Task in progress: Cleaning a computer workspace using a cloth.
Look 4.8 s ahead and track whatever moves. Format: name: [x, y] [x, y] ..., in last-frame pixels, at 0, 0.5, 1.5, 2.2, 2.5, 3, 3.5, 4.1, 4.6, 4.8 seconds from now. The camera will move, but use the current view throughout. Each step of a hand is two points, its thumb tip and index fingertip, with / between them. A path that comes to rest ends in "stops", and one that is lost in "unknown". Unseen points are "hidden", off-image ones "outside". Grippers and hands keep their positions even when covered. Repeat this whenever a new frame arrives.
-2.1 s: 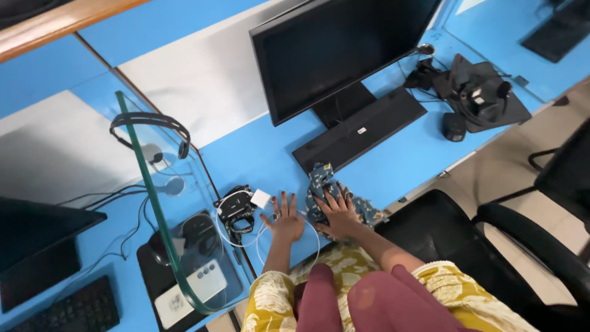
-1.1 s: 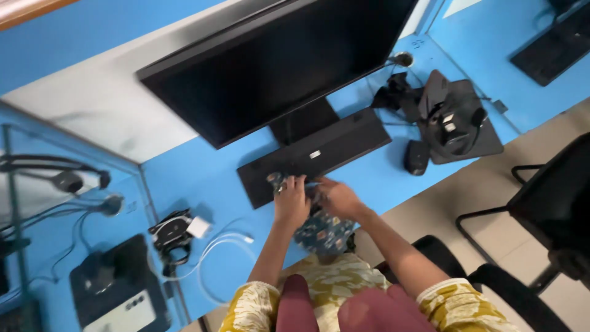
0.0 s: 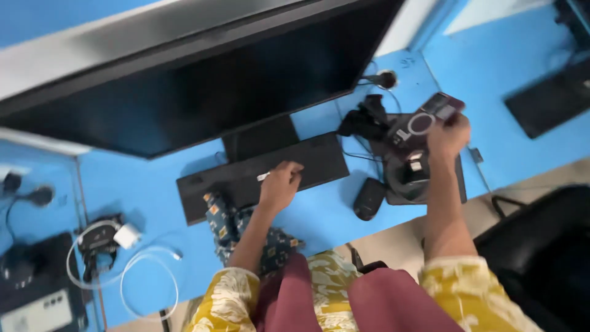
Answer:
dark blue patterned cloth: [247, 238] [247, 238] [247, 238] [247, 238] [247, 238] [247, 238] [244, 213] [190, 93] [146, 98] [256, 56]
maroon phone case with white ring: [424, 123] [151, 231] [58, 272] [76, 241] [55, 243] [15, 271] stops
left hand: [298, 174]/[301, 169] [106, 293]/[130, 250] [40, 283]/[47, 276] [80, 254]/[64, 253] [58, 259]/[48, 258] outside [215, 207]/[211, 187] [171, 87]/[120, 39] [177, 95]/[129, 49] [174, 87]/[128, 49]
right hand: [442, 117]/[447, 114] [119, 249]/[112, 223] [75, 308]/[61, 282] [27, 314]/[13, 292] outside [103, 236]/[97, 224] [258, 194]/[256, 186] [227, 85]/[193, 46] [178, 98]/[138, 52] [287, 42]/[270, 0]

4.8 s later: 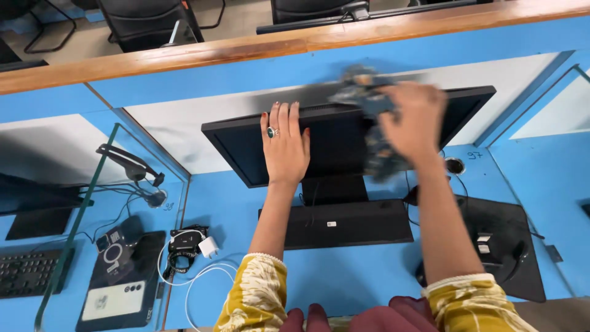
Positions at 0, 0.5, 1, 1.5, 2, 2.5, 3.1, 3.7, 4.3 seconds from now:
dark blue patterned cloth: [376, 115] [319, 123] [357, 104] [446, 115] [328, 116] [472, 108] [404, 114] [296, 127] [220, 125]
left hand: [307, 129]/[294, 103] [312, 132]/[296, 105] [312, 129]/[300, 102] [308, 129]/[297, 102] [311, 129]/[298, 101] [311, 126]/[299, 101] [272, 136]/[244, 115] [206, 157]/[215, 137] [187, 161]/[202, 139]
right hand: [388, 114]/[384, 91] [332, 128]/[324, 101] [367, 126]/[356, 91] [448, 109]/[453, 84] [331, 129]/[319, 98] [477, 100]/[480, 81] [387, 113]/[380, 87] [262, 131]/[263, 107] [197, 135]/[189, 114]

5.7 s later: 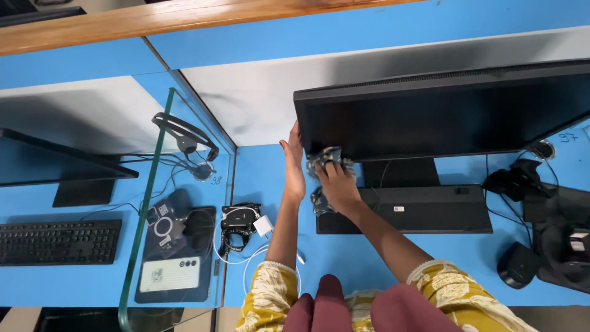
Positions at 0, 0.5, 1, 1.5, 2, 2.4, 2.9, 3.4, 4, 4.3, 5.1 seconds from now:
dark blue patterned cloth: [328, 175] [339, 184] [377, 185] [406, 190] [386, 194] [455, 196] [455, 193] [455, 191] [482, 193] [444, 192] outside
left hand: [280, 140]/[300, 116] [298, 153]/[298, 148] [299, 149]/[296, 146] [303, 151]/[299, 148] [324, 166]/[292, 157] [389, 187]/[394, 160] [401, 185]/[409, 156] [405, 184]/[410, 156] [408, 187]/[415, 154] [413, 186]/[416, 155] [589, 41]/[560, 52]
right hand: [326, 185]/[316, 163] [343, 189]/[336, 164] [374, 182]/[388, 161] [415, 177]/[421, 158] [376, 187]/[378, 158] [462, 182]/[466, 155] [461, 183]/[464, 153] [432, 184]/[434, 154] [484, 178]/[492, 162] [433, 186]/[429, 155] outside

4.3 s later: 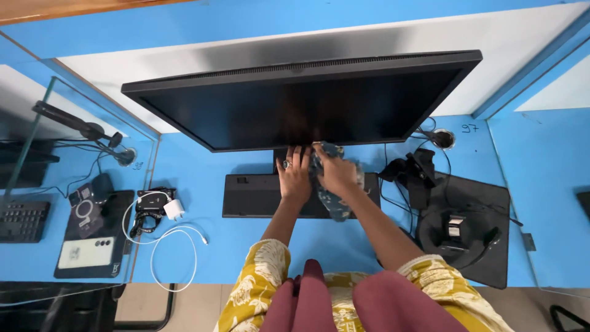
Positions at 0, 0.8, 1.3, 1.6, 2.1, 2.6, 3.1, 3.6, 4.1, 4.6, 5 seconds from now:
dark blue patterned cloth: [334, 180] [401, 114] [399, 96] [388, 90] [399, 87] [416, 76] [401, 87] [419, 89] [429, 85] [425, 90] [418, 107]
left hand: [308, 174]/[307, 145] [373, 33]/[359, 44] [382, 39]/[362, 29] [380, 46]/[359, 25] [377, 33]/[355, 50] [371, 33]/[354, 54] [372, 33]/[354, 52] [373, 31]/[355, 50] [375, 31]/[357, 50] [378, 32]/[361, 51] [380, 36]/[363, 55]
right hand: [323, 175]/[320, 144] [383, 62]/[392, 33] [389, 20]/[397, 30] [409, 48]/[427, 31] [424, 40]/[436, 24] outside/[444, 11] [415, 45]/[438, 16] [427, 57]/[463, 11] [441, 58]/[460, 11] [446, 53]/[485, 23] [441, 71]/[487, 48]

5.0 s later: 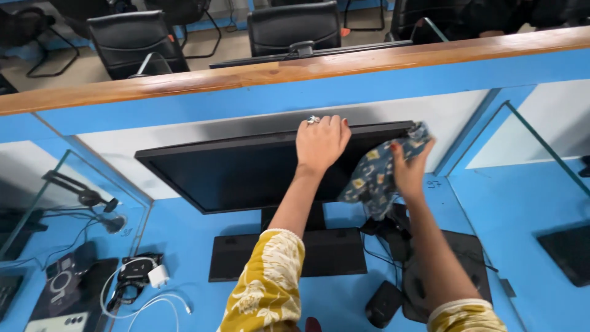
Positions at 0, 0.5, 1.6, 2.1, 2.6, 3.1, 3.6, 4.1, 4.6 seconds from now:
dark blue patterned cloth: [383, 172] [390, 171] [381, 196] [379, 192] [374, 213] [357, 218] [296, 220] [278, 217] [286, 238]
left hand: [345, 121]/[335, 133] [344, 125]/[335, 137] [348, 124]/[338, 136] [349, 125]/[340, 137] [352, 127]/[341, 136] [311, 193]/[313, 182] [234, 231]/[236, 205] [237, 236]/[238, 207] [227, 252]/[226, 229]
right hand: [395, 144]/[424, 129] [399, 146]/[420, 134] [392, 171]/[406, 159] [394, 165]/[413, 156] [381, 197]/[400, 187] [342, 215]/[376, 208] [278, 225]/[291, 213] [262, 218]/[269, 203] [284, 251]/[297, 231]

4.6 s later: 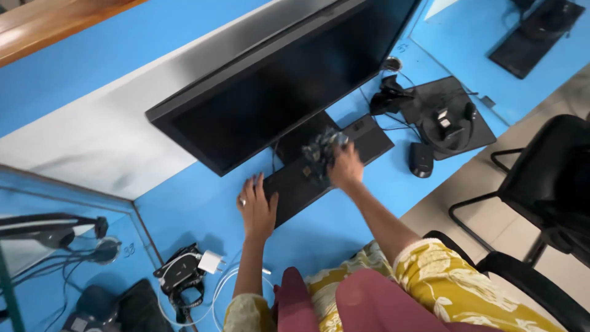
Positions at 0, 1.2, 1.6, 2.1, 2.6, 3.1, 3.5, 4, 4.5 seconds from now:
dark blue patterned cloth: [324, 153] [304, 182] [351, 168] [305, 140] [340, 123] [309, 136] [340, 123] [333, 131] [284, 169]
black keyboard with white sticker: [319, 172] [326, 169] [337, 177] [331, 189] [336, 185] stops
left hand: [275, 195]/[260, 174] [290, 220]/[263, 188] [295, 232]/[271, 189] [321, 171]/[312, 146] [320, 157]/[301, 145] [320, 155]/[297, 145] [321, 156]/[298, 145] [321, 155]/[298, 145] [267, 192]/[253, 184]
right hand: [329, 166]/[332, 141] [305, 197]/[301, 173] [349, 179]/[339, 162] [304, 155]/[291, 148] [337, 129]/[327, 111] [296, 143]/[288, 136] [339, 127]/[327, 117] [339, 142]/[321, 130] [296, 168]/[284, 151]

